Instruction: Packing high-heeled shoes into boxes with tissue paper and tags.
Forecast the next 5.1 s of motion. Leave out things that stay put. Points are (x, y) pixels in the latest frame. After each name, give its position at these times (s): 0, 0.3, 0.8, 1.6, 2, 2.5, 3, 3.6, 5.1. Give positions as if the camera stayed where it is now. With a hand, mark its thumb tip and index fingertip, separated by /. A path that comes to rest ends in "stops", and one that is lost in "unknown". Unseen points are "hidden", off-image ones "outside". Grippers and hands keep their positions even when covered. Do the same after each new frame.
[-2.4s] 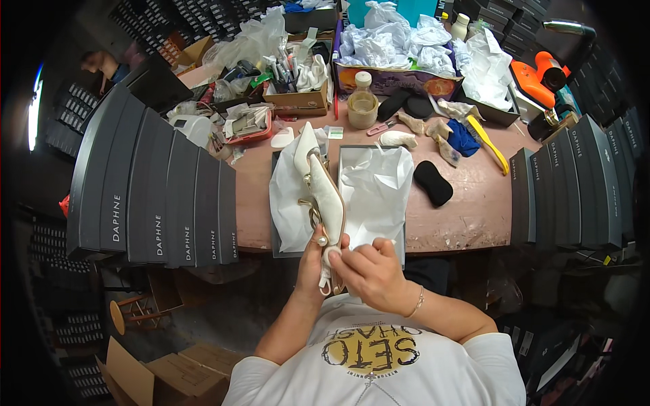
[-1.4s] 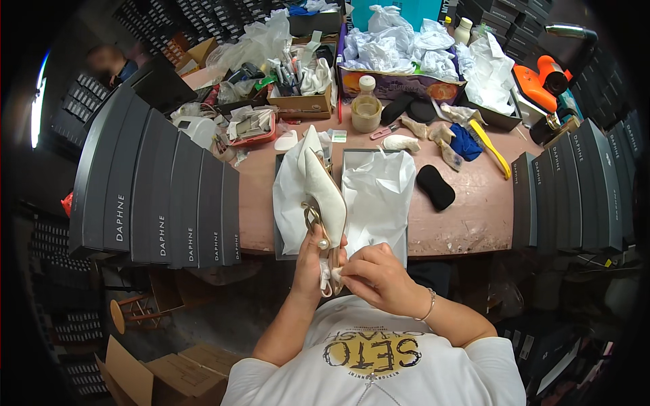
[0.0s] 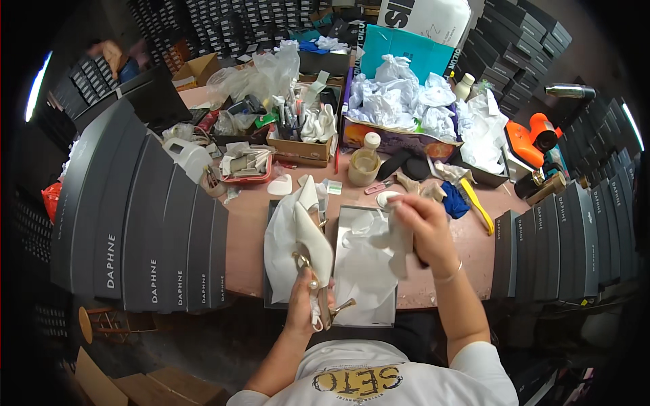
white slingback high-heeled shoe: (318, 264) (313, 258) (316, 253) (311, 250) (331, 264) (332, 273) (320, 273) (316, 275) (308, 271)
small off-white cleaning cloth: (399, 240) (389, 162) (375, 147) (381, 155) (360, 346) (354, 344) (341, 332) (327, 328) (349, 332)
left hand: (299, 270)/(327, 281) (298, 265)/(320, 274) (296, 259)/(329, 270) (290, 261)/(326, 272) (306, 276)/(339, 285) (315, 283)/(339, 290) (303, 280)/(333, 294) (303, 281)/(328, 289) (311, 290)/(324, 278)
right hand: (394, 217)/(387, 209) (382, 138)/(381, 133) (374, 151)/(377, 137) (381, 140)/(382, 135) (346, 330)/(344, 321) (344, 328)/(343, 326) (349, 352)/(341, 351) (341, 341)/(330, 334) (346, 313)/(337, 304)

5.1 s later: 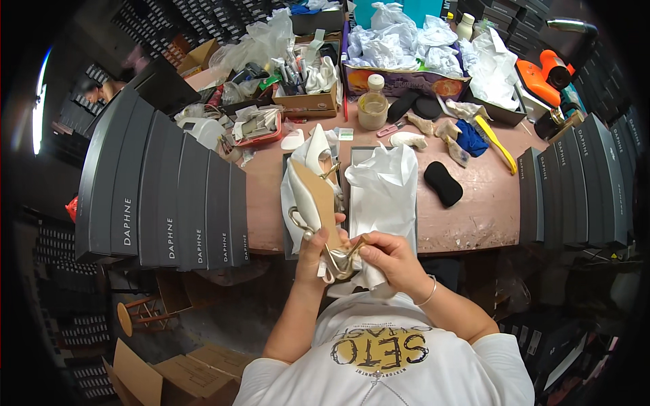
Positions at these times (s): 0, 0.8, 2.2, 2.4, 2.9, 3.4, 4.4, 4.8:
white slingback high-heeled shoe: (317, 211) (329, 217) (336, 214) (334, 217) (332, 216) (466, 197) (403, 217) (384, 205)
small off-white cleaning cloth: (370, 278) (351, 275) (423, 131) stops
white translucent shoe dust bag: (383, 193) (383, 193) (383, 193) (383, 193) (383, 193) (408, 141) (423, 168) (392, 191)
left hand: (321, 230)/(336, 218) (303, 232)/(338, 229) (286, 222)/(300, 209) (281, 227)/(306, 215) (321, 218)/(314, 198) (348, 103)/(358, 97) (372, 231)/(388, 210) (388, 269)/(408, 255)
right hand: (359, 252)/(350, 244) (353, 281)/(346, 268) (367, 236)/(347, 228) (369, 233)/(343, 235) (363, 266)/(360, 217) (487, 212)/(458, 195) (407, 207)/(394, 201) (382, 215)/(371, 204)

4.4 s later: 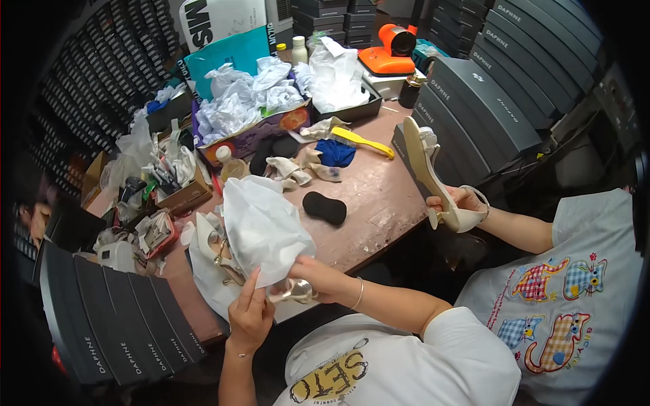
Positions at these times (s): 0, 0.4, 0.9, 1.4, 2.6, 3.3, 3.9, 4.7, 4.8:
white slingback high-heeled shoe: (281, 272) (269, 265) hidden hidden hidden hidden hidden hidden hidden
white slingback high-heeled shoe: (214, 247) (214, 247) (214, 247) (214, 247) (214, 247) (205, 257) (271, 256) (237, 310) (242, 314)
white translucent shoe dust bag: (264, 229) (254, 258) (274, 258) (283, 254) (291, 335) (356, 210) stops
white translucent shoe dust bag: (212, 280) (212, 280) (212, 280) (212, 280) (212, 280) (212, 280) (222, 291) (191, 272) (203, 275)
left hand: (259, 298)/(258, 277) (293, 322)/(298, 305) (348, 332)/(358, 318) (261, 312)/(247, 297) (245, 323)/(231, 283) (209, 276)/(202, 266) (215, 234)/(213, 223) (182, 278)/(173, 257) (199, 296)/(192, 277)
right hand: (277, 264)/(270, 260) (269, 275)/(259, 268) (260, 283)/(251, 276) (271, 289)/(261, 285) (287, 325)/(274, 307) (301, 269)/(300, 222) (295, 288)/(279, 270) (274, 339)/(253, 305) (257, 335)/(246, 301)

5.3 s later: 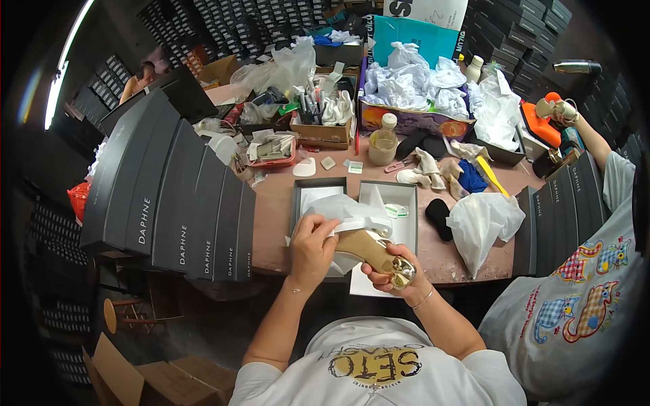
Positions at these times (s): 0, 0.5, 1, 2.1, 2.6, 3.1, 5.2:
white translucent shoe dust bag: (340, 213) (336, 219) (350, 222) (316, 223) (365, 241) (373, 250) hidden
gray shoebox base with white interior: (388, 225) (388, 225) (388, 225) (388, 225) (388, 225) (388, 225) (369, 226)
gray DAPHNE shoebox lid: (316, 205) (316, 205) (316, 205) (316, 205) (316, 205) (316, 205) (412, 232)
left hand: (332, 236)/(336, 221) (346, 247)/(350, 231) (384, 282)/(399, 267) (312, 255)/(305, 235) (360, 290)/(352, 273) (397, 236)/(400, 219) (363, 269)/(358, 259)
right hand: (392, 242)/(362, 248) (380, 234)/(353, 245) (381, 223)/(363, 212) (358, 276)/(344, 257) (376, 255)/(380, 234) (365, 270)/(375, 252) (434, 238)/(433, 225)

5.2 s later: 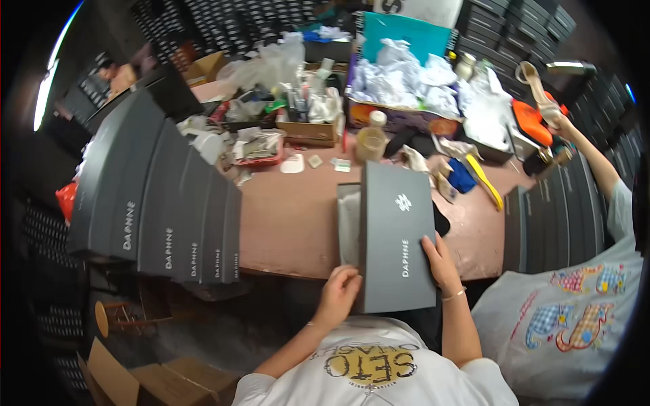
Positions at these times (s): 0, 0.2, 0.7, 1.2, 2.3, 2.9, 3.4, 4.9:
gray shoebox base with white interior: (352, 231) (366, 247) (329, 241) (275, 220) (294, 231) hidden hidden hidden
gray DAPHNE shoebox lid: (397, 238) (373, 240) (337, 231) (283, 209) (267, 222) hidden hidden hidden
gray DAPHNE shoebox lid: (105, 167) (105, 167) (105, 167) (105, 167) (375, 229) (301, 181) (267, 226) (267, 226)
gray shoebox base with white interior: (135, 185) (135, 185) (135, 185) (135, 185) (378, 289) (383, 225) (380, 218) (380, 218)
white translucent shoe dust bag: hidden hidden hidden hidden hidden (382, 221) (374, 212) (350, 239)
left hand: (347, 274)/(342, 263) (353, 255)/(337, 239) (310, 236)/(306, 255) (256, 254)/(215, 227) (339, 242)/(344, 240) (285, 237)/(285, 220) (370, 253)/(373, 237) (277, 260)/(310, 248)
right hand: (422, 243)/(422, 229) (395, 238)/(396, 237) (363, 225)/(367, 237) (312, 215)/(319, 199) (410, 242)/(403, 247) (393, 238)/(392, 231) (378, 230)/(380, 205) (367, 220)/(350, 219)

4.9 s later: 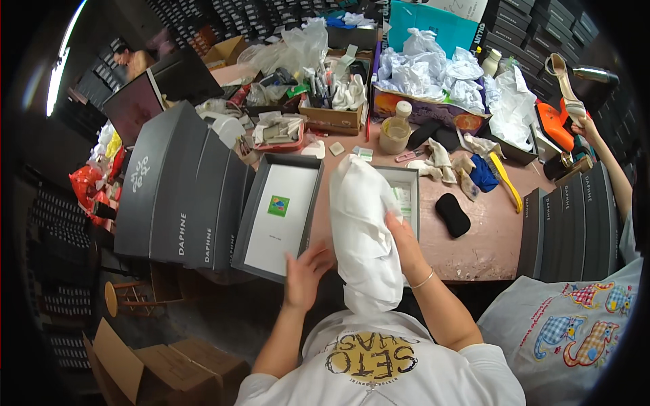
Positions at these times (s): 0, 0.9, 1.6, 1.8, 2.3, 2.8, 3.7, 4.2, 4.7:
white translucent shoe dust bag: (364, 233) (343, 250) (342, 268) (352, 257) (333, 220) (209, 184) (263, 204) stops
white slingback high-heeled shoe: hidden hidden hidden hidden (376, 261) (375, 235) (358, 244) (343, 238) (340, 259)
crumpled white tissue paper wad: hidden hidden hidden hidden hidden (389, 238) (361, 250) (394, 200) (394, 200)
left hand: (286, 252)/(322, 240) (281, 246)/(319, 220) (323, 250)/(352, 237) (316, 244)/(345, 236) (285, 233)/(306, 215) (109, 211)/(130, 178) (362, 277)/(344, 240) (351, 273)/(336, 238) (319, 234)/(330, 221)
right hand: (382, 215)/(364, 213) (381, 250)/(381, 252) (377, 258)/(377, 255) (401, 228)/(398, 226) (367, 278)/(373, 244) (403, 271)/(399, 250) (367, 261)/(370, 236) (379, 251)/(375, 223) (327, 274)/(340, 258)

